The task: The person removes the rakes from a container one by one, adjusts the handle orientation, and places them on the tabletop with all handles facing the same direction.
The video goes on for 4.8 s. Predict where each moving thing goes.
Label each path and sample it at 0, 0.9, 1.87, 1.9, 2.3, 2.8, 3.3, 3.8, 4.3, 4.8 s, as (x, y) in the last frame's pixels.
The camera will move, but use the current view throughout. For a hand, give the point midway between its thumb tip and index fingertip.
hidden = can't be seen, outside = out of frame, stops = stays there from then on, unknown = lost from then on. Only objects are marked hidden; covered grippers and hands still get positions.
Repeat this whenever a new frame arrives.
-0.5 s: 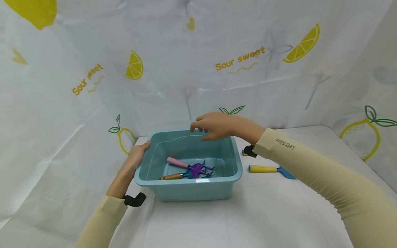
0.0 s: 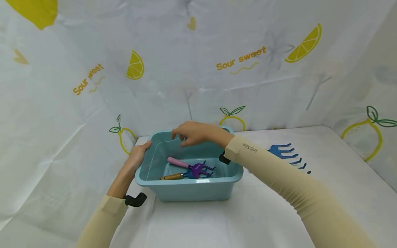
purple rake with pink handle: (191, 167) (191, 167) (191, 167) (191, 167) (192, 167) (191, 167) (191, 167) (191, 165) (190, 163) (190, 152)
right hand: (180, 144) (177, 155) (179, 162) (179, 163) (178, 163) (180, 164) (180, 164) (178, 163) (177, 161) (174, 150)

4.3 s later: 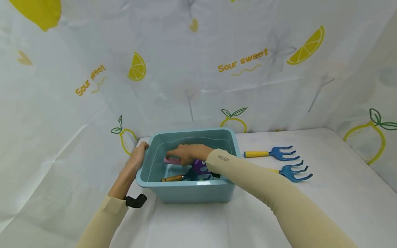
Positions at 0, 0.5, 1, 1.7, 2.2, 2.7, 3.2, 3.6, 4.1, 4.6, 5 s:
purple rake with pink handle: (191, 164) (191, 153) (197, 146) (215, 140) (229, 139) (250, 139) (266, 144) (281, 151) (292, 164) (295, 176) (295, 188)
right hand: (178, 162) (175, 151) (179, 143) (195, 137) (209, 136) (228, 136) (245, 140) (260, 147) (272, 159) (276, 173) (276, 186)

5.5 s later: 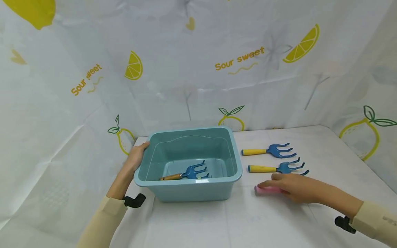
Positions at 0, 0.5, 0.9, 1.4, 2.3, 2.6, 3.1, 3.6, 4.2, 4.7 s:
right hand: (274, 192) (274, 197) (274, 197) (272, 197) (269, 187) (265, 170) (250, 149) (231, 137) (198, 129) (178, 140)

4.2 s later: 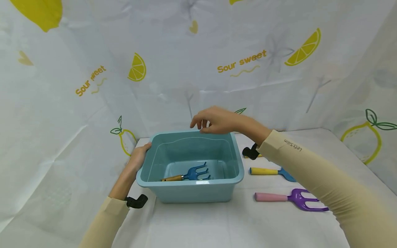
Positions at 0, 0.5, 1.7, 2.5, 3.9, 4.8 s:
right hand: (200, 131) (180, 141) (174, 168) (176, 180) (178, 181) (180, 174)

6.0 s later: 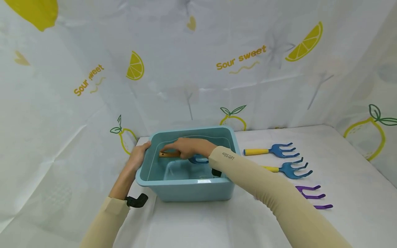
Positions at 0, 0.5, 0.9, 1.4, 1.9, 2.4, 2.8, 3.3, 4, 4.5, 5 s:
blue rake with wooden handle: (187, 156) (190, 152) (193, 146) (197, 140) (211, 131) (231, 124) (248, 122) (274, 123) (302, 130) (315, 138) (325, 147)
right hand: (175, 154) (178, 149) (181, 144) (184, 137) (197, 130) (217, 124) (234, 123) (258, 122) (285, 129) (303, 137) (317, 146)

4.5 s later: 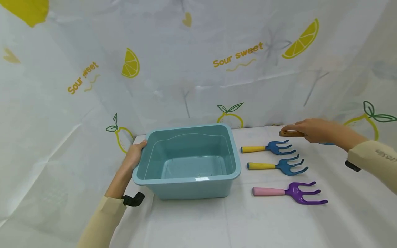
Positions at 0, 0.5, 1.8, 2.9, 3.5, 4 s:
blue rake with wooden handle: (311, 136) (321, 144) (321, 149) stops
right hand: (299, 134) (313, 143) (311, 140) (283, 123) (258, 122) (235, 125)

